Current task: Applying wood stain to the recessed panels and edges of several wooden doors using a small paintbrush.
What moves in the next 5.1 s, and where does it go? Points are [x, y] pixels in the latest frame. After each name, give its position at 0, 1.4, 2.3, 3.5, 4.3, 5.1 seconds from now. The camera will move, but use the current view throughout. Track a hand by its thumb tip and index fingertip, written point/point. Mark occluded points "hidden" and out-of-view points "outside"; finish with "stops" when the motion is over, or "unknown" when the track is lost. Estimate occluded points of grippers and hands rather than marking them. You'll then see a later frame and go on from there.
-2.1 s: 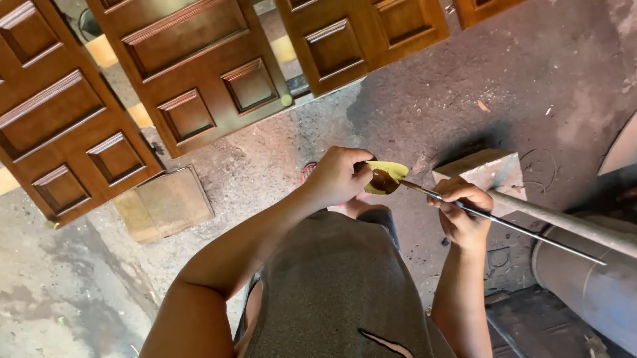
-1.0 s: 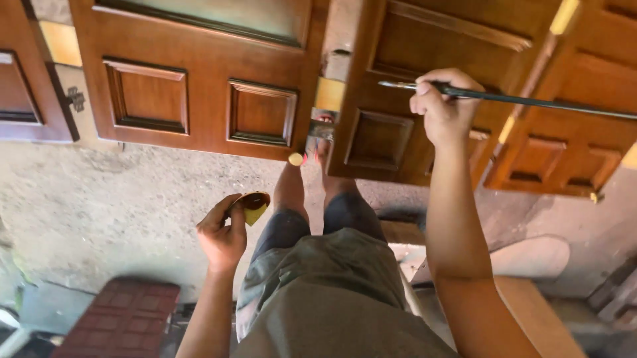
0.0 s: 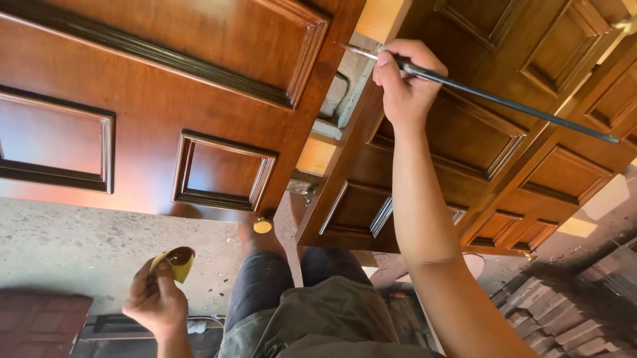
long black paintbrush: [478, 92] [472, 100] [470, 102] [471, 105] [456, 300] [470, 346]
small yellow paper stain cup: [176, 264] [188, 263] [190, 263] [194, 262] [243, 249] [420, 301]
left hand: [158, 265]/[156, 262] [174, 264]/[168, 261] [175, 264]/[170, 260] [179, 263]/[174, 258] [220, 246]/[228, 239] [418, 296]/[423, 293]
right hand: [382, 52]/[379, 56] [377, 55]/[373, 56] [378, 54]/[374, 56] [377, 55]/[375, 57] [384, 254]/[377, 247] [460, 309]/[463, 304]

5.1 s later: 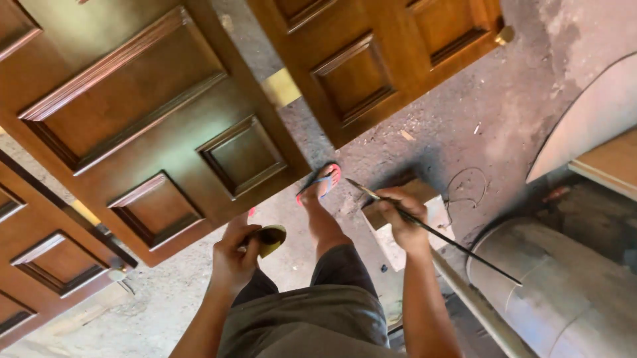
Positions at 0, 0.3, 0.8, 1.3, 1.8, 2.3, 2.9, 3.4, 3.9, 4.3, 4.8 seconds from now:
long black paintbrush: [433, 232] [552, 229] [628, 188] outside outside outside outside [506, 57] [476, 36] [469, 58] [550, 62]
small yellow paper stain cup: [268, 239] [366, 217] [442, 161] [499, 111] [528, 89] [513, 122] [542, 109] [526, 139] [523, 159] [530, 157] [525, 161]
left hand: [254, 237]/[259, 229] [353, 213]/[359, 205] [434, 159]/[435, 151] [485, 113]/[486, 105] [515, 98]/[512, 91] [501, 131]/[498, 125] [535, 121]/[530, 114] [520, 149]/[517, 143] [517, 170]/[512, 165] [524, 167]/[518, 164] [519, 171]/[517, 168]
right hand: [382, 200]/[380, 192] [503, 182]/[504, 177] [569, 147]/[574, 144] [604, 23]/[608, 21] outside outside [518, 5]/[511, 3] [494, 77]/[485, 65] [463, 54]/[464, 40] [456, 80]/[450, 52] [519, 82]/[511, 59]

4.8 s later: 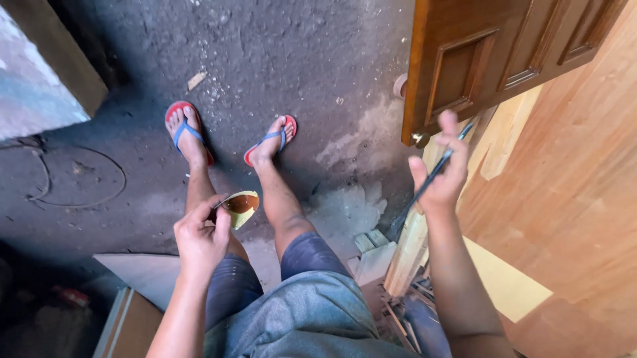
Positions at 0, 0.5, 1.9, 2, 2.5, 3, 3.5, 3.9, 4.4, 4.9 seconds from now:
long black paintbrush: [432, 175] [356, 273] [490, 242] [498, 237] [540, 207] [558, 185] [558, 179] [561, 178] [622, 98] outside
small yellow paper stain cup: [240, 208] [282, 186] outside outside outside outside [241, 7] outside outside outside
left hand: [219, 206]/[227, 201] [264, 189]/[271, 176] outside outside [271, 26]/outside outside [249, 26]/[240, 7] [206, 27]/[210, 11] outside outside
right hand: [406, 155]/[437, 138] [338, 262]/[344, 229] [485, 203]/[487, 202] [497, 193]/[498, 191] [531, 158]/[528, 159] [559, 139]/[557, 139] [559, 136]/[558, 138] [561, 133]/[561, 135] [605, 38]/[609, 36] outside

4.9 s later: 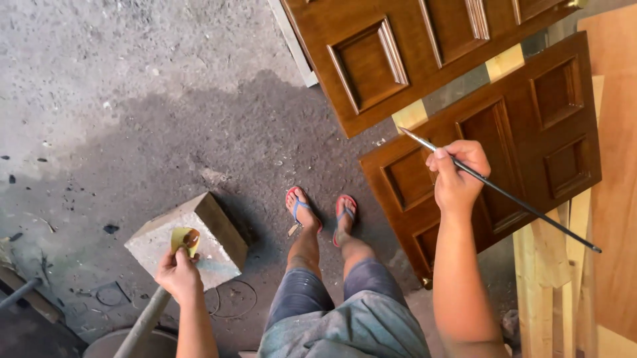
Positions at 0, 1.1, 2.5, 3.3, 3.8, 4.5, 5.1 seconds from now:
long black paintbrush: [499, 189] outside outside outside outside outside outside
small yellow paper stain cup: [185, 241] [74, 52] outside outside stops
left hand: [180, 250]/[182, 242] [62, 53]/[66, 50] outside outside outside outside outside
right hand: [440, 149]/[446, 153] outside outside outside outside outside outside

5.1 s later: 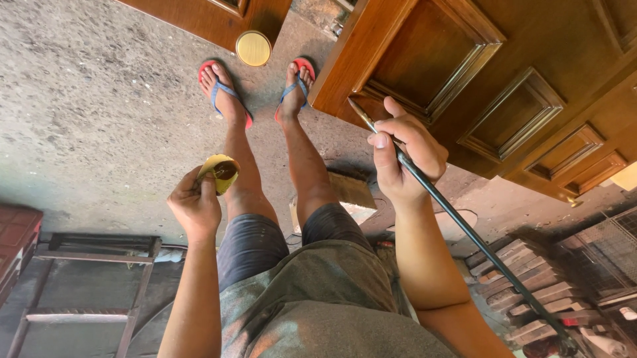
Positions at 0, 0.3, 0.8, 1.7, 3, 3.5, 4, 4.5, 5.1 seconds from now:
long black paintbrush: [457, 219] [456, 218] [465, 225] [581, 237] outside outside [506, 98] [389, 219] outside
small yellow paper stain cup: [221, 173] [221, 173] [221, 173] [165, 143] [103, 128] outside outside outside outside
left hand: [206, 174]/[208, 170] [206, 175]/[208, 170] [207, 174]/[208, 170] [163, 154]/[161, 145] [116, 141]/[114, 135] outside outside outside outside
right hand: [380, 134]/[375, 128] [380, 138]/[374, 131] [377, 140]/[369, 134] [469, 149]/[476, 147] outside outside outside [380, 97]/[406, 65] outside

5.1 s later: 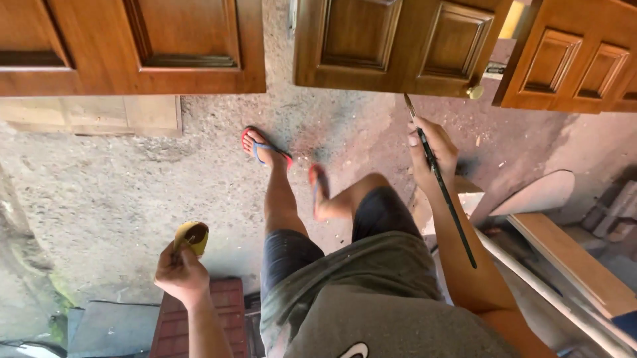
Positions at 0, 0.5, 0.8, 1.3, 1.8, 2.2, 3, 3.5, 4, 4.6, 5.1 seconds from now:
long black paintbrush: [440, 181] [422, 184] [416, 182] [383, 114] [382, 19] [343, 4] [384, 66] [425, 35] [236, 93] outside hidden
small yellow paper stain cup: [191, 239] [179, 237] [189, 234] [166, 223] [145, 207] [127, 205] [95, 184] [50, 193] outside outside hidden
left hand: [179, 250]/[179, 242] [167, 248]/[167, 240] [176, 244]/[178, 238] [155, 235]/[156, 229] [136, 222]/[135, 216] [119, 223]/[118, 212] [77, 196]/[74, 190] [32, 209]/[27, 200] outside outside unknown
right hand: [414, 138]/[414, 118] [388, 135]/[390, 114] [385, 134]/[386, 111] [312, 59]/[315, 51] [269, 1]/outside outside [290, 17]/[304, 21] outside outside outside unknown

